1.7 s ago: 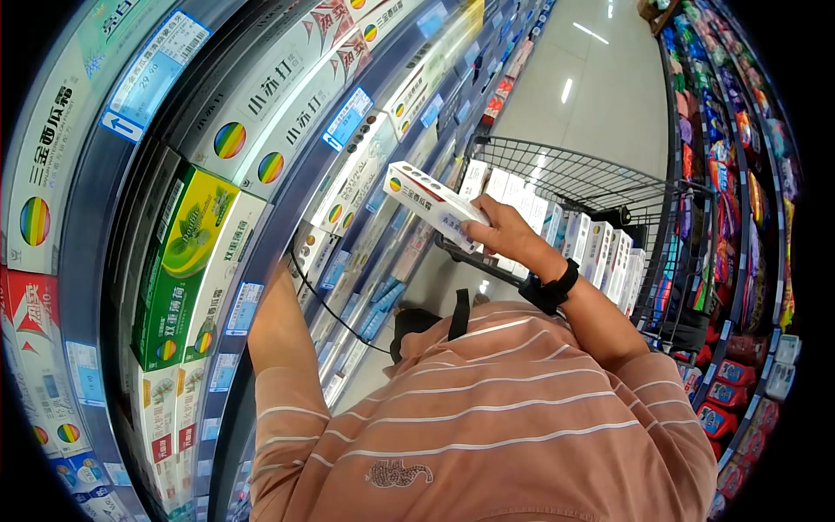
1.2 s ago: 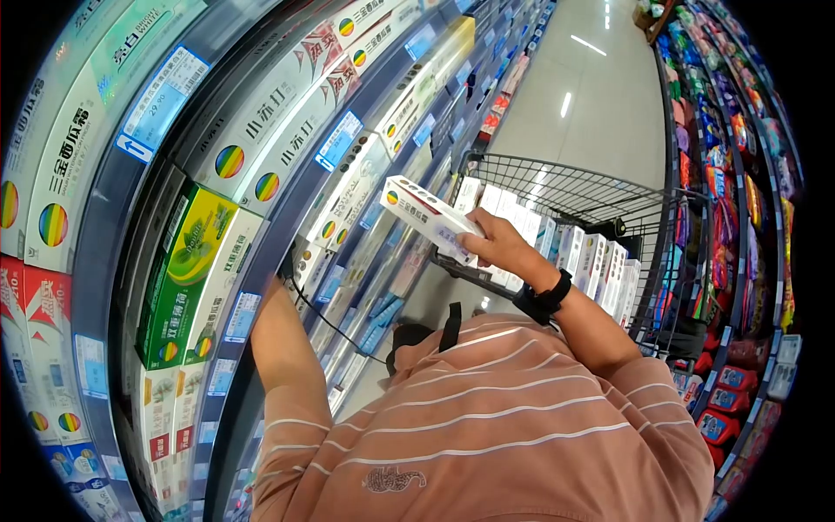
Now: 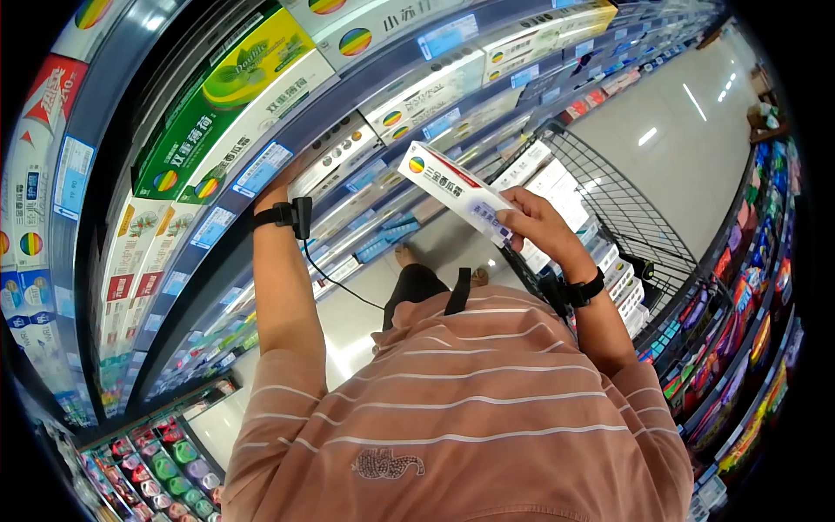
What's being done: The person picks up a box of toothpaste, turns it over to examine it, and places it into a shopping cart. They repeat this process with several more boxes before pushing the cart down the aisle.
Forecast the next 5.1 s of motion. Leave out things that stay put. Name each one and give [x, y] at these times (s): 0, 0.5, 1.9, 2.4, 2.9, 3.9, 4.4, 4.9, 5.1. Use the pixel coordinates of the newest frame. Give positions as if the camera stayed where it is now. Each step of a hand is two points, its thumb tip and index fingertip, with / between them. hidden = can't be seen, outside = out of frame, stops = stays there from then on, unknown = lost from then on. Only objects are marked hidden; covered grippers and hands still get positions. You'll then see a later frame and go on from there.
white toothpaste box: [459, 193] [446, 197] [394, 224] [366, 229] [348, 227] [308, 156] stops
right hand: [501, 216]/[494, 210] [495, 213]/[485, 207] [463, 185]/[457, 195] [425, 191]/[430, 208] [399, 194]/[395, 187] [438, 221]/[434, 201] [536, 265]/[535, 257] [603, 300]/[605, 302] [599, 300]/[602, 303]

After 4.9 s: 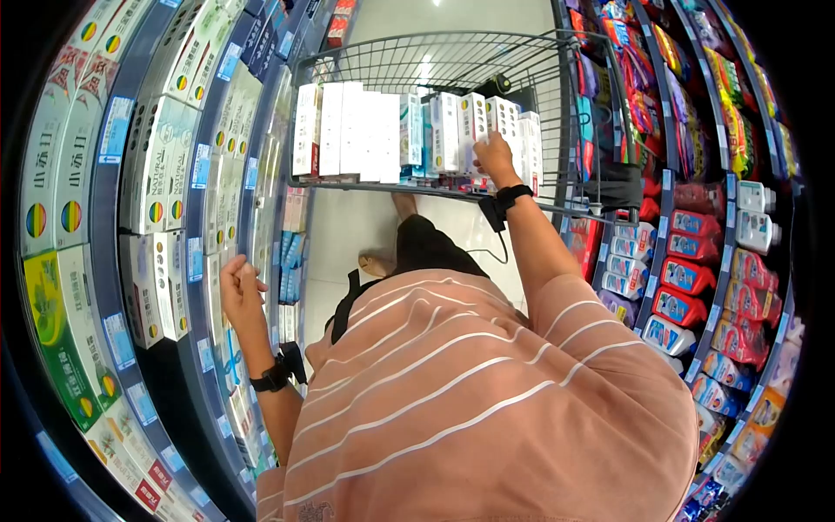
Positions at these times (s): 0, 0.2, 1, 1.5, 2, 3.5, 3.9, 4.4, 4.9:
white toothpaste box: [474, 130] [472, 130] [415, 127] [316, 211] [247, 262] [196, 319] [216, 294] [248, 269] [248, 276]
left hand: [247, 268]/[245, 258] [260, 247]/[258, 238] [282, 186]/[284, 177] [236, 206]/[261, 199] [198, 291]/[216, 275] [185, 363]/[177, 343] [184, 345]/[169, 332] [151, 305]/[124, 302] [190, 329]/[163, 325]
right hand: [476, 144]/[481, 143] [473, 147]/[482, 146] [437, 137]/[431, 136] [347, 207]/[335, 202] [280, 200]/[286, 207] [203, 272]/[216, 265] [228, 255]/[229, 247] [268, 226]/[264, 217] [263, 231]/[265, 225]

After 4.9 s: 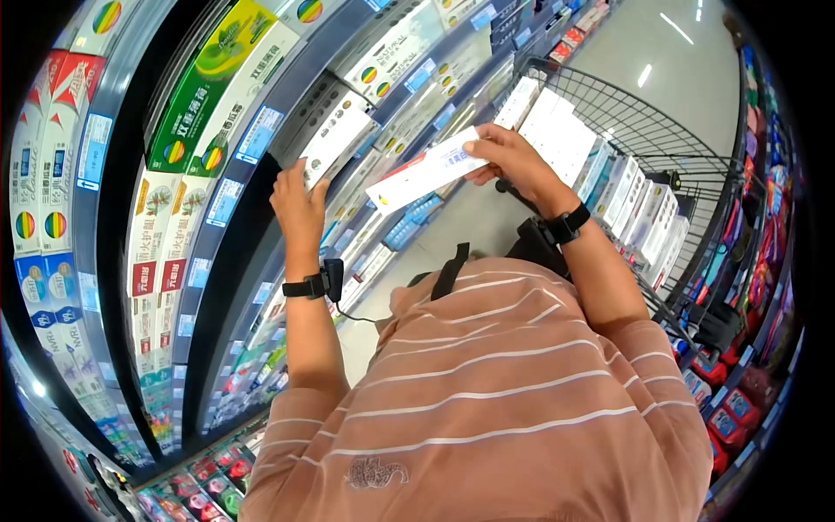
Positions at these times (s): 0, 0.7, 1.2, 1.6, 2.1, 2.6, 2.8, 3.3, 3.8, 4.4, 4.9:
white toothpaste box: [425, 171] [425, 181] [426, 185] [428, 184] [425, 181] [414, 179] [398, 171] [358, 177] [353, 172] [351, 178] [346, 178]
left hand: [325, 182]/[305, 160] [324, 175]/[304, 155] [320, 172]/[300, 153] [313, 168]/[294, 151] [312, 155]/[296, 139] [314, 153]/[293, 142] [327, 183]/[323, 172] [304, 204]/[326, 208] [304, 205]/[326, 215] [298, 206]/[320, 209] [309, 217]/[308, 198]
right hand: [469, 144]/[465, 146] [466, 154]/[463, 155] [468, 158]/[465, 158] [470, 159]/[467, 158] [468, 156]/[464, 155] [458, 147]/[453, 148] [444, 136]/[438, 141] [404, 131]/[400, 144] [403, 120]/[396, 140] [397, 124]/[395, 144] [394, 130]/[384, 129]

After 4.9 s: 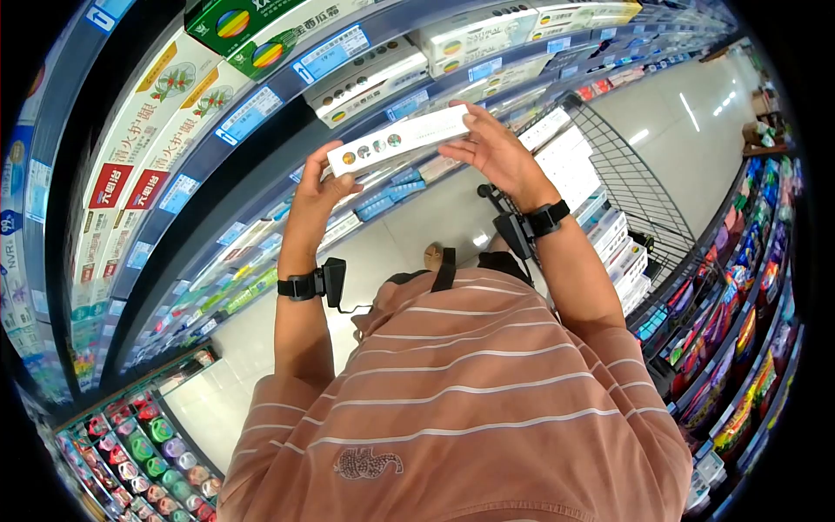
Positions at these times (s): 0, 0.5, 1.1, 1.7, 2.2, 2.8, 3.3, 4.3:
white toothpaste box: [398, 140] [403, 148] [397, 175] [441, 176] [468, 165] [450, 161] [443, 164] [487, 158]
white toothpaste box: [372, 85] [372, 85] [372, 85] [380, 79] [382, 81] [247, 189] [293, 152] [394, 70]
left hand: [344, 168]/[343, 145] [354, 184]/[340, 142] [332, 173]/[328, 148] [351, 110]/[333, 88] [358, 112]/[340, 91] [247, 215]/[228, 212] [282, 161]/[278, 141] [378, 92]/[362, 68]
right hand: [470, 114]/[450, 107] [470, 126]/[451, 110] [455, 162]/[444, 164] [466, 190]/[453, 190] [493, 181]/[477, 180] [473, 172]/[456, 174] [469, 175]/[453, 178] [507, 170]/[487, 174]

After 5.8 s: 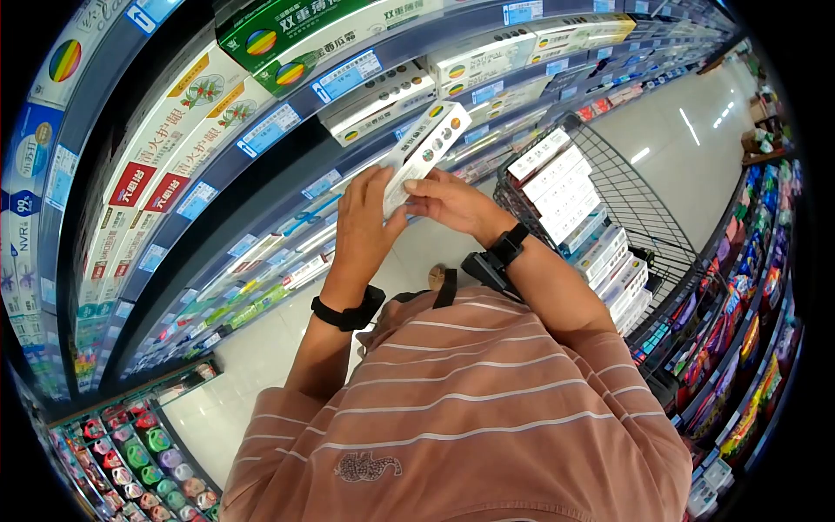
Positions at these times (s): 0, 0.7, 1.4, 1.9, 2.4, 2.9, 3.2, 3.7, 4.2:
white toothpaste box: [420, 154] [423, 155] [399, 155] [395, 162] [394, 152] [422, 155] [424, 153] [410, 147] [391, 117]
left hand: [399, 210]/[388, 169] [387, 208]/[393, 174] [351, 183]/[350, 161] [340, 176]/[350, 160] [353, 166]/[350, 151] [387, 205]/[386, 174] [382, 210]/[370, 172] [376, 189]/[370, 156] [367, 152]/[354, 124]
right hand: [410, 182]/[394, 172] [414, 187]/[396, 176] [422, 179]/[406, 177] [431, 165]/[414, 170] [433, 152]/[419, 157] [460, 133]/[433, 132] [467, 131]/[442, 124] [438, 138]/[424, 133] [431, 135]/[419, 138]

